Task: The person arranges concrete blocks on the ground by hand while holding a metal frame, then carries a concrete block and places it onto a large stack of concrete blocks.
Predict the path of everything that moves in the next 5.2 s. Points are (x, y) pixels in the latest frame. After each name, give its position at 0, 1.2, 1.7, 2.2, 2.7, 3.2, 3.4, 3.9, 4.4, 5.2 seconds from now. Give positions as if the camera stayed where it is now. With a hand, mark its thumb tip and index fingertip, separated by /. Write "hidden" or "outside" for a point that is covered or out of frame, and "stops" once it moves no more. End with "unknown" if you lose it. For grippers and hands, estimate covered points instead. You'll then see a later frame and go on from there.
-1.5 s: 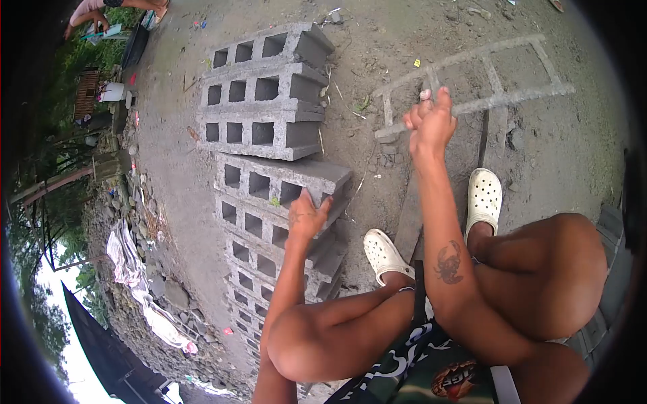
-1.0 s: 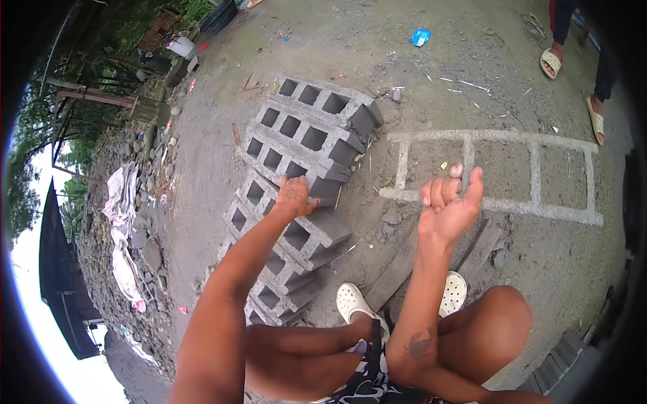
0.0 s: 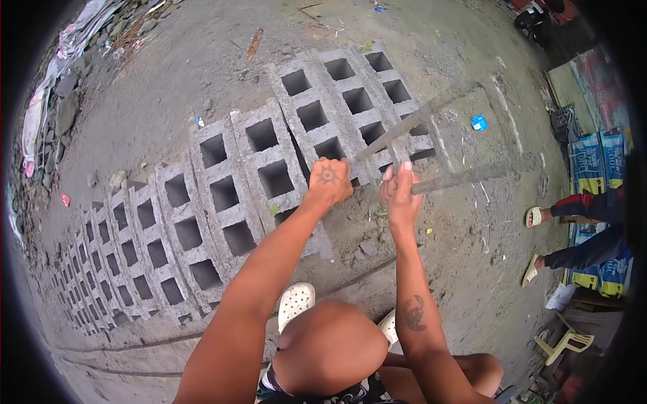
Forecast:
ladder-shaped metal frame: (455, 136) (492, 146) (497, 139) (484, 76) (455, 39) (430, 24) (378, 33) (374, 18) (366, 15) (508, 293)
right hand: (406, 160)/(389, 178) (458, 148)/(425, 161) (467, 134)/(433, 146) (457, 75)/(423, 91) (422, 46)/(395, 65) (401, 33)/(375, 52) (359, 66)/(346, 87) (358, 52)/(345, 72) (351, 49)/(342, 73) (507, 279)/(494, 271)

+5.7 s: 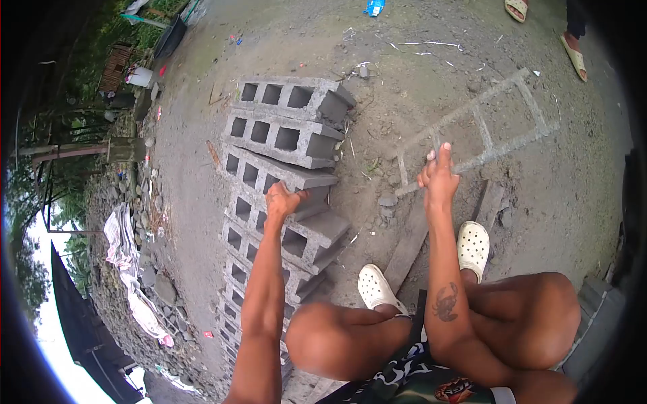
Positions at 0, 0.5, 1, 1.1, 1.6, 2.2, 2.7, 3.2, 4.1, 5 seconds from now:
ladder-shaped metal frame: (473, 129) (441, 124) (433, 123) (367, 152) (370, 141) (469, 99) (512, 91) (505, 90) (499, 88) (397, 96)
left hand: (304, 193)/(286, 192) (295, 194)/(279, 195) (296, 193)/(279, 197) (295, 192)/(279, 195) (297, 191)/(279, 196) (306, 192)/(288, 192) (315, 149)/(293, 141) (319, 158)/(305, 152) (308, 154)/(292, 154) (294, 153)/(287, 147)
right hand: (448, 143)/(433, 157) (412, 120)/(395, 129) (399, 123)/(387, 134) (358, 166)/(351, 179) (358, 161)/(352, 175) (448, 106)/(431, 113) (493, 97)/(468, 103) (477, 94)/(442, 110) (483, 94)/(466, 103) (381, 108)/(370, 120)

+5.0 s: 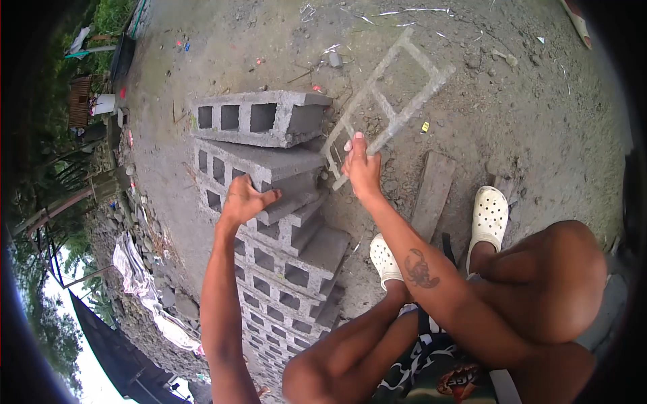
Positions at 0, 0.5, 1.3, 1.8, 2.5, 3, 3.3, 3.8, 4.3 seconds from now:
ladder-shaped metal frame: (384, 104) (499, 65) (550, 106) (437, 89) (483, 89) (514, 75) (472, 38) outside hidden
hollow concrete block: (250, 117) (250, 117) (279, 118) (278, 122) (275, 127) (282, 122) stops
left hand: (271, 194)/(262, 183) (288, 193)/(272, 184) (330, 135)/(312, 123) (324, 139)/(308, 125) (335, 140)/(302, 127) (291, 261)/(262, 245) (305, 279)/(285, 273) (216, 313)/(237, 300) outside
right hand: (366, 124)/(353, 142) (478, 62)/(456, 67) (557, 107)/(536, 110) (436, 101)/(416, 115) (465, 118)/(444, 130) (499, 83)/(476, 95) (427, 64)/(422, 94) unknown

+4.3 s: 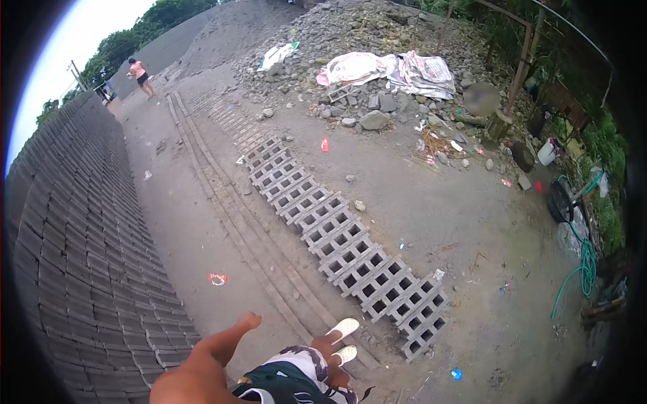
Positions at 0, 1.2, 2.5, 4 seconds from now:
ladder-shaped metal frame: hidden (273, 338) (186, 93) (335, 89)
left hand: (261, 319)/(257, 319) (189, 214)/(191, 218) (125, 176)/(126, 181) (181, 127)/(183, 131)
right hand: outside (261, 348)/(265, 352) (186, 91)/(189, 99) (154, 182)/(153, 185)

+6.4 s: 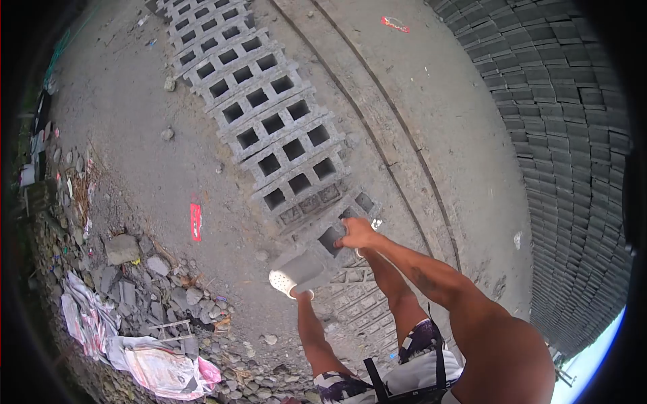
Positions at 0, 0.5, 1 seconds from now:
hollow concrete block: (337, 232) (442, 139) (546, 25)

